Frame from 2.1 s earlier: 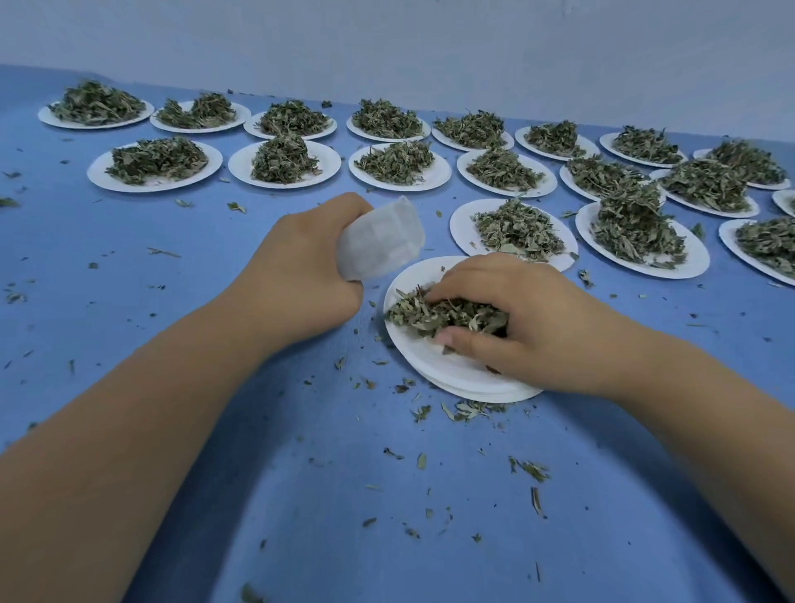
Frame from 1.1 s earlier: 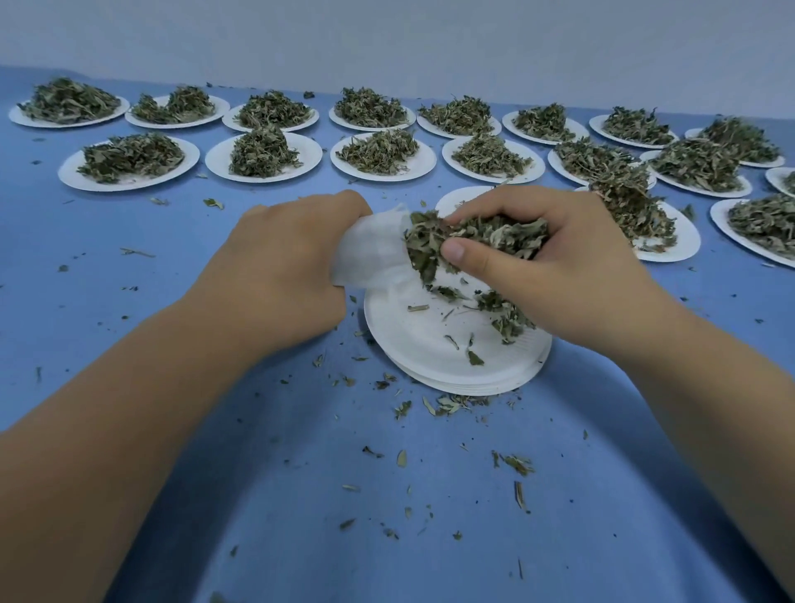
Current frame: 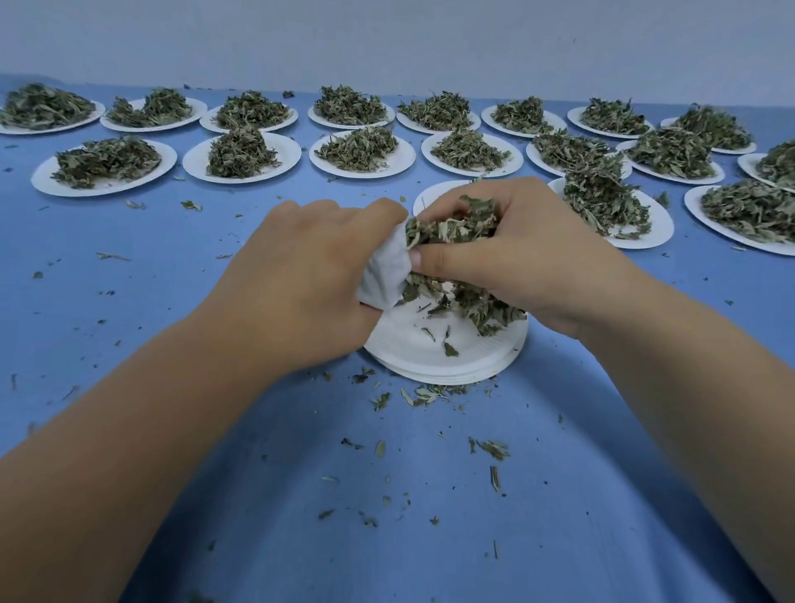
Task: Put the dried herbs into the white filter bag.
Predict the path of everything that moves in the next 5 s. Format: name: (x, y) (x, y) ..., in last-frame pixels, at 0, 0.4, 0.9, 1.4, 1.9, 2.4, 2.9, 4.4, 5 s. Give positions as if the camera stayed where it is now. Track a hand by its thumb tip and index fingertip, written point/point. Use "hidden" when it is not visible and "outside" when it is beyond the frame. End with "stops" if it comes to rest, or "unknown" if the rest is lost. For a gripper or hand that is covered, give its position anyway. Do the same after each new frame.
white filter bag: (386, 270) (374, 272) (401, 267) (401, 242) (413, 225) (403, 224) (407, 224) (424, 251) (407, 239)
bunch of dried herbs: (457, 233) (446, 247) (446, 240) (454, 236) (467, 225) (458, 234) (455, 234) (457, 240) (463, 223)
left hand: (385, 293)/(398, 231) (373, 283)/(386, 235) (394, 289)/(415, 231) (454, 297)/(412, 197) (408, 245)/(408, 219) (389, 240)/(382, 232) (384, 225)/(367, 245) (401, 272)/(406, 255) (411, 238)/(409, 220)
right hand: (404, 256)/(417, 234) (414, 274)/(409, 247) (414, 265)/(415, 235) (420, 249)/(428, 241) (416, 239)/(438, 237) (406, 269)/(424, 245) (409, 254)/(434, 245) (404, 270)/(437, 258) (424, 242)/(445, 248)

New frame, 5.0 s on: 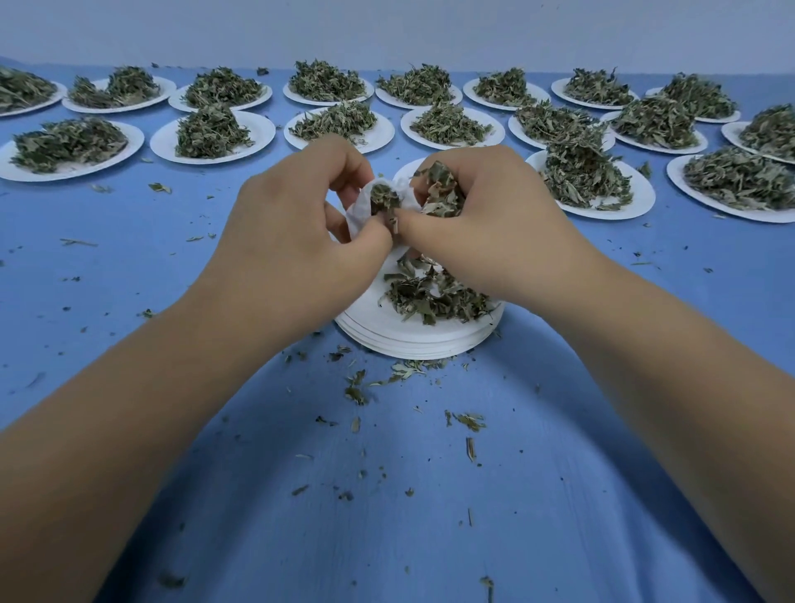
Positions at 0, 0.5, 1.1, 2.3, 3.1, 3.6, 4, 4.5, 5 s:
white filter bag: (376, 211) (362, 210) (373, 220) (381, 248) (333, 201) (339, 204) (340, 214) (344, 228) (337, 182)
bunch of dried herbs: (435, 194) (431, 195) (432, 220) (453, 190) (360, 165) (366, 184) (416, 279) stops
left hand: (379, 210)/(377, 191) (349, 206)/(354, 202) (364, 214)/(360, 185) (391, 276)/(389, 202) (361, 209)/(335, 212) (370, 211)/(344, 197) (376, 218)/(359, 206) (383, 229)/(361, 194) (325, 239)/(311, 214)
right hand: (396, 215)/(417, 221) (385, 213)/(405, 227) (376, 247)/(408, 242) (434, 220)/(428, 188) (376, 173)/(356, 164) (385, 170)/(358, 173) (398, 205)/(330, 197) (385, 240)/(349, 232) (392, 190)/(364, 196)

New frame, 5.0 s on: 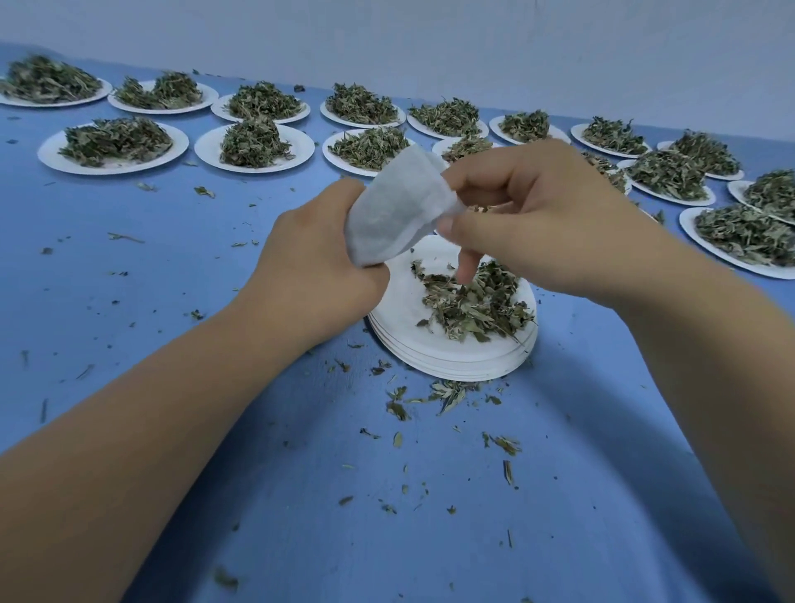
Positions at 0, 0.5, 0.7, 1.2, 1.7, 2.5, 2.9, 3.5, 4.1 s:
white filter bag: (397, 208) (399, 228) (390, 223) (386, 232) (385, 236) (391, 240) (397, 240) (407, 233) (402, 235)
bunch of dried herbs: (476, 302) (476, 302) (476, 302) (459, 292) (449, 303) (472, 340) (519, 242) (464, 183) (458, 221)
left hand: (373, 258)/(366, 234) (398, 263)/(390, 221) (389, 254)/(380, 208) (381, 262)/(376, 230) (382, 266)/(375, 237) (384, 270)/(381, 241) (386, 269)/(390, 227) (404, 263)/(393, 225) (408, 262)/(394, 225)
right hand: (452, 221)/(427, 225) (434, 241)/(403, 236) (474, 251)/(463, 222) (422, 315)/(424, 253) (411, 311)/(409, 300) (427, 315)/(463, 342) (507, 152)/(539, 208) (491, 129)/(462, 143) (455, 203)/(436, 184)

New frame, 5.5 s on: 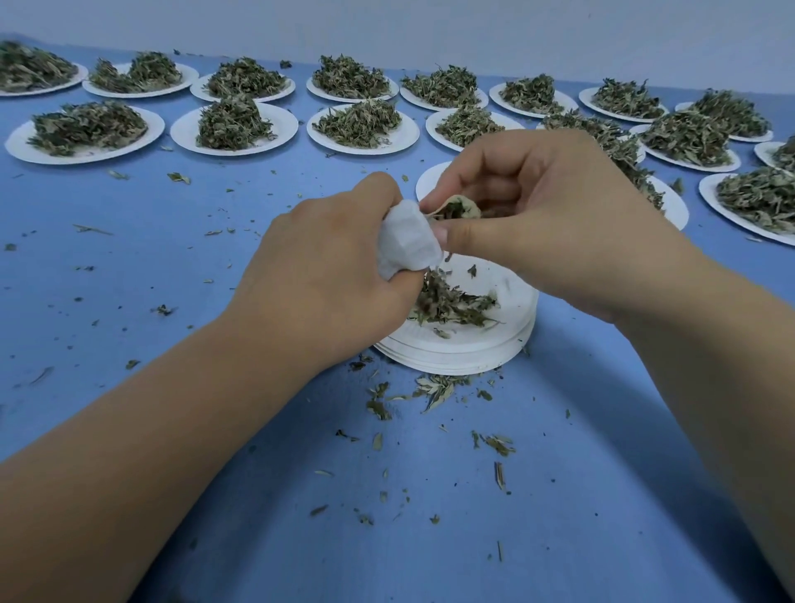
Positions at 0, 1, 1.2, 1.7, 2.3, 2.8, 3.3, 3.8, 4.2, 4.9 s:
white filter bag: (406, 240) (414, 245) (414, 245) (436, 280) (406, 229) (411, 252) (401, 217) (364, 218) (374, 226) (382, 219)
bunch of dried herbs: (452, 210) (466, 310) (466, 310) (466, 310) (466, 310) (466, 310) (466, 310) (433, 315) (454, 350) (523, 169)
left hand: (419, 256)/(390, 230) (427, 260)/(421, 220) (422, 258)/(414, 220) (432, 280)/(485, 154) (452, 273)/(435, 106) (426, 284)/(429, 202) (399, 257)/(404, 174) (360, 245)/(356, 199) (363, 258)/(362, 213) (371, 253)/(375, 197)
right hand: (426, 240)/(433, 213) (428, 250)/(423, 241) (443, 255)/(424, 227) (433, 292)/(425, 251) (412, 234)/(425, 235) (429, 244)/(432, 204) (430, 181)/(449, 173) (393, 337)/(383, 275) (416, 334)/(443, 335) (499, 119)/(532, 143)

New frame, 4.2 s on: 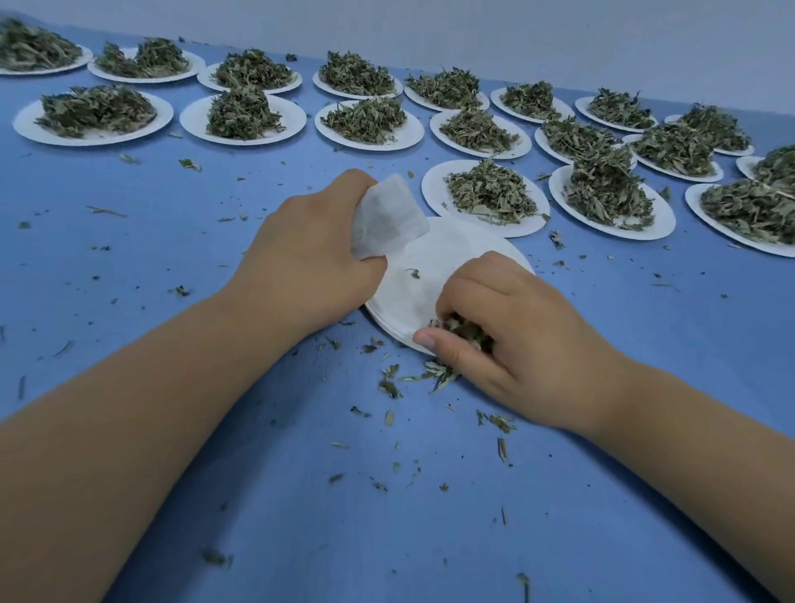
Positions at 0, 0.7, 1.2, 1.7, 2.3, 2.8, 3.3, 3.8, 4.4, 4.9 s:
white filter bag: (386, 218) (395, 212) (387, 203) (386, 196) (381, 185) (376, 182) (378, 184) (379, 194) (381, 188) (372, 184)
bunch of dried herbs: (466, 332) (538, 167) (458, 122) (431, 144) (403, 108) (389, 129) (393, 130) (396, 144) (398, 158) (376, 154)
left hand: (374, 248)/(375, 206) (384, 243)/(389, 190) (385, 231)/(382, 183) (389, 224)/(387, 180) (419, 202)/(391, 175) (425, 187)/(396, 159) (424, 188)/(386, 169) (427, 203)/(390, 178) (430, 202)/(399, 163) (422, 194)/(399, 164)
right hand: (426, 319)/(449, 323) (510, 122)/(541, 145) (498, 57)/(448, 66) (443, 116)/(425, 87) (421, 153)/(405, 78) (409, 128)/(386, 118) (413, 154)/(399, 106) (412, 169)/(385, 144) (407, 144)/(412, 136) (483, 147)/(416, 157)

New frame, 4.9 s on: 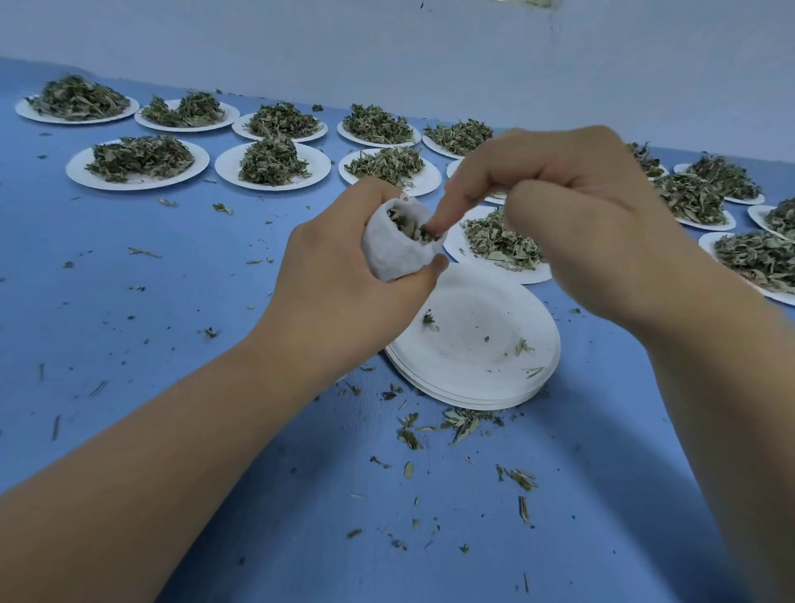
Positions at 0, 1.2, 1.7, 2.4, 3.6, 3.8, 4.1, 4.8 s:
white filter bag: (399, 241) (387, 240) (370, 229) (418, 277) (407, 254) (390, 245) (360, 220) outside
left hand: (446, 251)/(425, 224) (423, 245)/(402, 216) (410, 234)/(378, 207) (416, 297)/(410, 257) (423, 273)/(406, 234) (415, 258)/(395, 239) (394, 233)/(361, 226) outside
right hand: (506, 213)/(442, 219) (432, 327)/(414, 328) (443, 327)/(432, 285) (477, 388)/(484, 376) (471, 176)/(540, 216) (376, 123)/(432, 156) (350, 102)/(386, 175) outside

